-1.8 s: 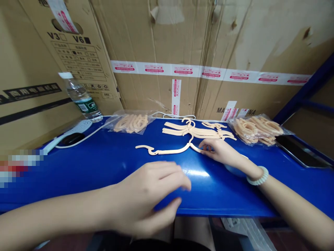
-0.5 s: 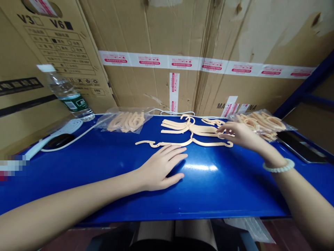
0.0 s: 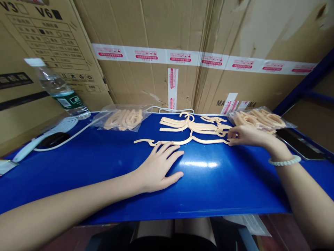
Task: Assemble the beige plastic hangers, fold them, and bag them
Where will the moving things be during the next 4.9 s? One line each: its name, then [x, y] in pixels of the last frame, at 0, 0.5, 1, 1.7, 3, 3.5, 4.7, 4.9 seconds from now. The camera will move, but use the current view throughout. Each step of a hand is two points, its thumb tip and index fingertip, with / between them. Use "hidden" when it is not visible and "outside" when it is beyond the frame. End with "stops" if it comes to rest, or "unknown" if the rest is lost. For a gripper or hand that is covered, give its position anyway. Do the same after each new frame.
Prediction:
beige plastic hanger: [188, 126] [188, 126] [188, 126] [188, 126] [189, 125] [191, 121] [196, 126] [195, 126]
small beige hanger end piece: hidden hidden hidden hidden [168, 140] [143, 124] stops
left hand: [182, 173]/[184, 154] [182, 175]/[188, 161] [182, 178]/[190, 176] [182, 179]/[190, 182] [181, 146]/[179, 152] [163, 126]/[157, 129] [158, 132]/[153, 132] [156, 131]/[150, 131]
right hand: [228, 143]/[231, 141] [229, 138]/[231, 136] [222, 125]/[217, 123] [220, 125]/[215, 122] [206, 133]/[203, 131] [210, 130]/[212, 130] [212, 132]/[211, 130] [211, 134]/[211, 132]

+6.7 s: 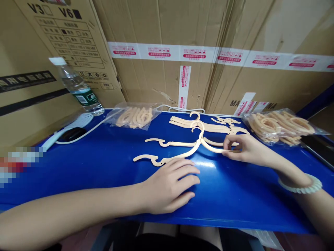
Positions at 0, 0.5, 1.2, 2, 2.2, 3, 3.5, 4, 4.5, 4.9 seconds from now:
beige plastic hanger: [201, 142] [203, 142] [204, 139] [209, 148] [209, 147] [208, 145] stops
small beige hanger end piece: [151, 160] [158, 150] [159, 146] [158, 156] [157, 154] [158, 151] [158, 150] [158, 150] [161, 148] [162, 149]
left hand: [193, 192]/[200, 183] [192, 191]/[198, 172] [199, 199]/[205, 170] [198, 193]/[201, 166] [190, 170]/[194, 152] [176, 148]/[179, 145] [191, 174]/[198, 170] [190, 176]/[197, 172] [169, 152]/[177, 132] [165, 151]/[167, 146]
right hand: [222, 153]/[228, 152] [224, 156]/[229, 155] [224, 156]/[230, 156] [229, 154]/[229, 148] [237, 151]/[234, 144] [239, 155]/[233, 149] [243, 146]/[235, 141] [251, 145]/[246, 140] [235, 155]/[231, 147] [236, 153]/[235, 148]

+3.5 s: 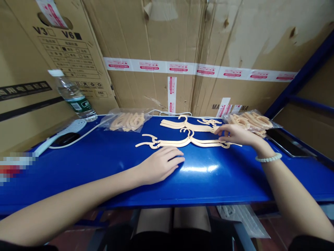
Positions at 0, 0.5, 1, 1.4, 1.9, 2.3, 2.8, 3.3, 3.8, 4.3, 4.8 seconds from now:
left hand: [177, 163]/[184, 160] [177, 164]/[183, 161] [159, 147]/[165, 130] [156, 148]/[157, 143] [154, 144]/[155, 144] [155, 144]/[159, 141] [158, 142]/[161, 140] [176, 169]/[184, 164] stops
right hand: [220, 139]/[215, 136] [226, 138]/[224, 135] [214, 146]/[212, 141] [215, 145]/[215, 142] [217, 144]/[215, 140] [223, 148]/[217, 139] [223, 146]/[220, 141] [231, 143]/[229, 143] [229, 144]/[216, 138] [216, 138]/[212, 137] [220, 123]/[217, 123]

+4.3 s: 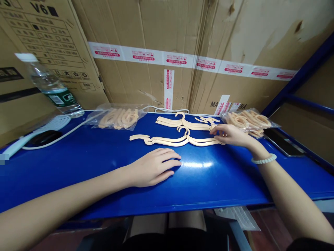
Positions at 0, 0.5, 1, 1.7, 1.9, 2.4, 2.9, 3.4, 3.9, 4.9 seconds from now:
beige plastic hanger: hidden [183, 123] [183, 123] [183, 123] [183, 122] [184, 117] [192, 121] [194, 123] [189, 129] [189, 111]
small beige hanger end piece: hidden hidden [211, 119] [158, 137] [152, 131] [134, 121] [142, 123] [147, 125] [144, 128] [139, 124]
left hand: [173, 172]/[182, 166] [174, 172]/[182, 166] [174, 172]/[182, 167] [170, 141]/[165, 148] [164, 133]/[159, 139] [151, 122]/[147, 121] [153, 125]/[149, 128] [154, 129]/[149, 131] [153, 136]/[147, 134] [157, 132]/[155, 131]
right hand: [215, 137]/[210, 136] [219, 121]/[216, 121] [212, 121]/[210, 120] [185, 136]/[184, 138] [204, 126]/[202, 125] [205, 124]/[207, 124] [209, 132]/[212, 130] [211, 132]/[213, 129] [207, 134]/[209, 132] [209, 130]/[211, 128]

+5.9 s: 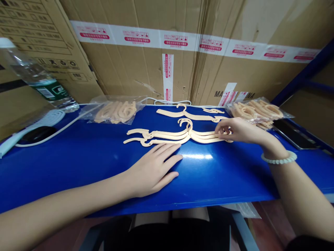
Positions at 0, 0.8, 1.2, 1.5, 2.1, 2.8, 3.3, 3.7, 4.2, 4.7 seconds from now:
small beige hanger end piece: [141, 142] [142, 141] [142, 136] [143, 136] [143, 136] [142, 136] [142, 135] [145, 136] [146, 134] [146, 133]
left hand: [178, 173]/[183, 158] [178, 172]/[184, 159] [176, 172]/[182, 159] [176, 173]/[184, 161] [176, 174]/[184, 162] [176, 167]/[177, 151] [172, 158]/[175, 148] [142, 133]/[145, 132] [143, 127]/[147, 127] [155, 137]/[161, 135]
right hand: [217, 135]/[216, 134] [224, 138]/[225, 138] [222, 136]/[224, 136] [227, 124]/[228, 125] [235, 130]/[231, 130] [234, 126]/[230, 127] [233, 126]/[229, 126] [231, 136]/[229, 133] [231, 137]/[230, 135] [232, 125]/[229, 125]

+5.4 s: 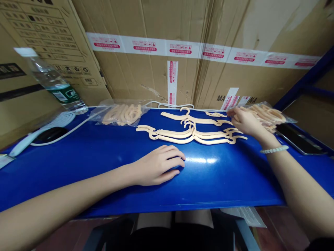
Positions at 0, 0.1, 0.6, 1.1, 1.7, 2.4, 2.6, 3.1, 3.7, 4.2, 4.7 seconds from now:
beige plastic hanger: [188, 116] [188, 116] [188, 116] [188, 116] [188, 116] [188, 116] [191, 106] [206, 112] [204, 118] [195, 119] [195, 105]
small beige hanger end piece: [218, 114] [218, 114] [219, 113] [223, 111] [164, 134] [162, 135] [152, 125] [143, 118] [148, 120] [143, 122] [140, 123]
left hand: [178, 170]/[184, 169] [179, 170]/[184, 169] [178, 170]/[184, 169] [178, 169]/[184, 168] [176, 138]/[174, 143] [176, 140]/[169, 142] [168, 131]/[163, 132] [158, 120]/[153, 121] [160, 126]/[153, 128] [156, 130]/[150, 128] [158, 125]/[151, 127]
right hand: [232, 118]/[226, 114] [230, 118]/[225, 114] [227, 121]/[220, 117] [232, 114]/[225, 112] [190, 147]/[178, 139] [207, 121]/[207, 122] [211, 118]/[212, 117] [219, 124]/[220, 121] [217, 124]/[219, 122] [214, 129]/[216, 126] [218, 126]/[219, 123]

